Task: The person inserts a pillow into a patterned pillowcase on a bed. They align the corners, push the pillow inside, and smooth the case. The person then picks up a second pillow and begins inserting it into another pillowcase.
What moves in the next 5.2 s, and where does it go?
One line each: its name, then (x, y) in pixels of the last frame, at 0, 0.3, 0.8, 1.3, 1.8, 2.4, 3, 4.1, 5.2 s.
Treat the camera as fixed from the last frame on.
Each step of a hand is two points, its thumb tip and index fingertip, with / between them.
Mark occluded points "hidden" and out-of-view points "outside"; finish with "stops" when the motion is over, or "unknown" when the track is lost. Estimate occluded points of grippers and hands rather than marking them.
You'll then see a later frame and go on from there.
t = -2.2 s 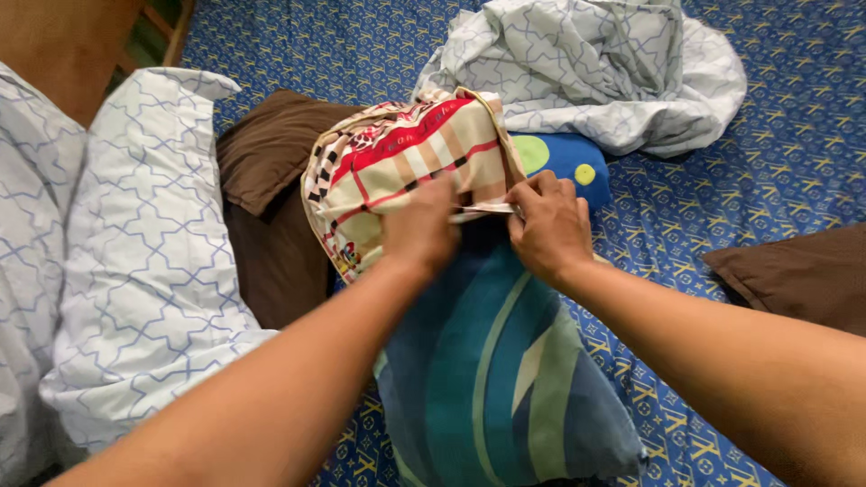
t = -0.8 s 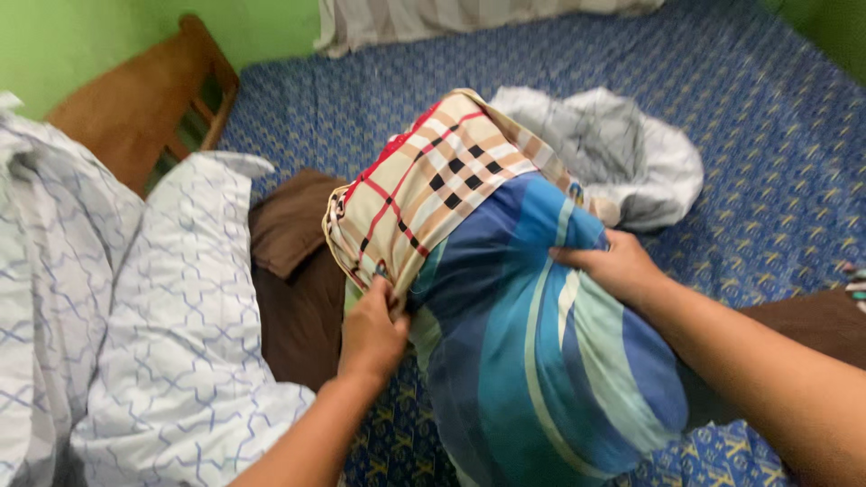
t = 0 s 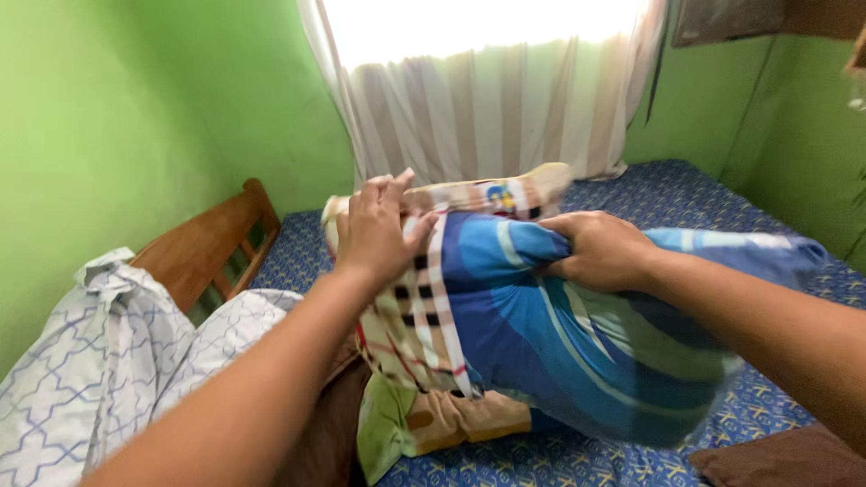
blue and teal striped pillow: (575, 325) (588, 308) (554, 318) (549, 359) (492, 403) outside (558, 473) (558, 473) outside
beige and red plaid pillowcase: (419, 277) (409, 305) (369, 281) (371, 313) (370, 288) (433, 365) (450, 377) (467, 372) (446, 350)
left hand: (435, 219)/(400, 182) (450, 209)/(440, 205) (462, 199)/(460, 192) (432, 237)/(422, 242) (496, 277)/(474, 269) (524, 400)/(523, 380) (378, 373)/(370, 369) (361, 379)/(347, 365) (478, 393)/(468, 381)
right hand: (539, 274)/(524, 232) (539, 265)/(509, 224) (518, 262)/(496, 221) (513, 310)/(497, 267) (494, 351)/(496, 294) (532, 452)/(527, 412) (569, 388)/(570, 382) (518, 275)/(522, 279) (465, 429)/(462, 414)

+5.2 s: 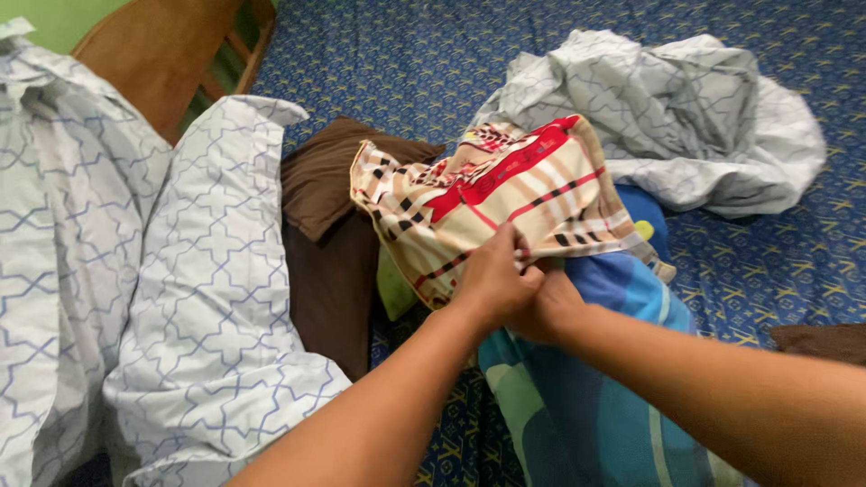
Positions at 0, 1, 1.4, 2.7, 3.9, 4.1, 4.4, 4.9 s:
blue and teal striped pillow: (589, 379) (570, 335) (510, 352) (537, 389) (521, 371) (551, 355) (559, 350) (551, 318)
beige and red plaid pillowcase: (487, 203) (506, 165) (515, 153) (493, 194) (454, 174) (450, 163) (455, 159) (473, 142)
left hand: (525, 263)/(514, 246) (453, 262)/(433, 233) (473, 223)/(466, 194) (496, 277)/(476, 245) (535, 199)/(537, 186) (560, 190)/(562, 178) (545, 207)/(555, 178) (479, 219)/(459, 152)
right hand: (500, 299)/(497, 280) (543, 183)/(540, 189) (547, 187)/(560, 184) (473, 290)/(471, 275) (531, 256)/(533, 238) (536, 222)/(545, 208) (548, 215)/(557, 204) (545, 207)/(569, 167)

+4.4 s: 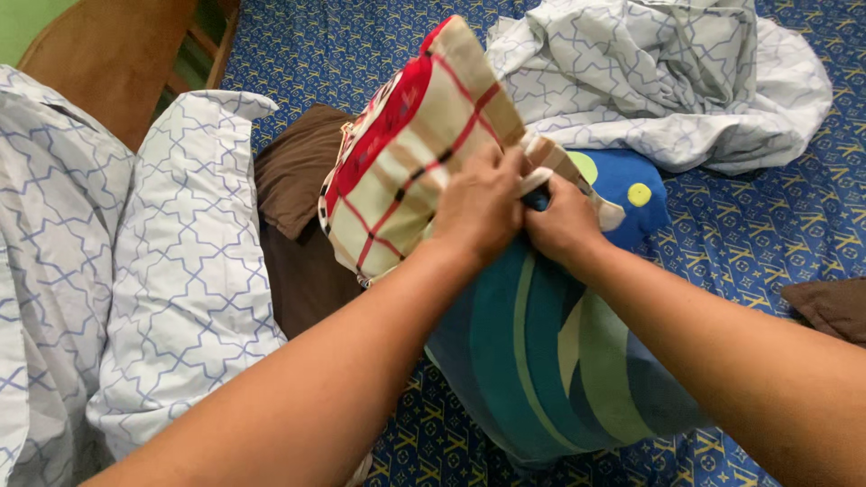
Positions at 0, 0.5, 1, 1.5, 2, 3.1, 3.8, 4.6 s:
blue and teal striped pillow: (548, 331) (535, 301) (531, 304) (558, 308) (561, 311) (552, 298) (557, 295) (562, 295)
beige and red plaid pillowcase: (413, 149) (430, 130) (434, 136) (443, 139) (444, 141) (445, 140) (439, 132) (450, 117)
left hand: (511, 189)/(517, 158) (447, 208)/(416, 141) (429, 179)/(421, 167) (481, 166)/(473, 150) (520, 185)/(507, 159) (484, 122)/(487, 82) (562, 131)/(567, 112) (555, 121)/(558, 91)
right hand: (518, 196)/(528, 183) (513, 188)/(532, 144) (488, 205)/(502, 180) (461, 218)/(448, 193) (477, 158)/(494, 133) (477, 145)/(474, 113) (475, 158)/(476, 126) (481, 138)/(481, 117)

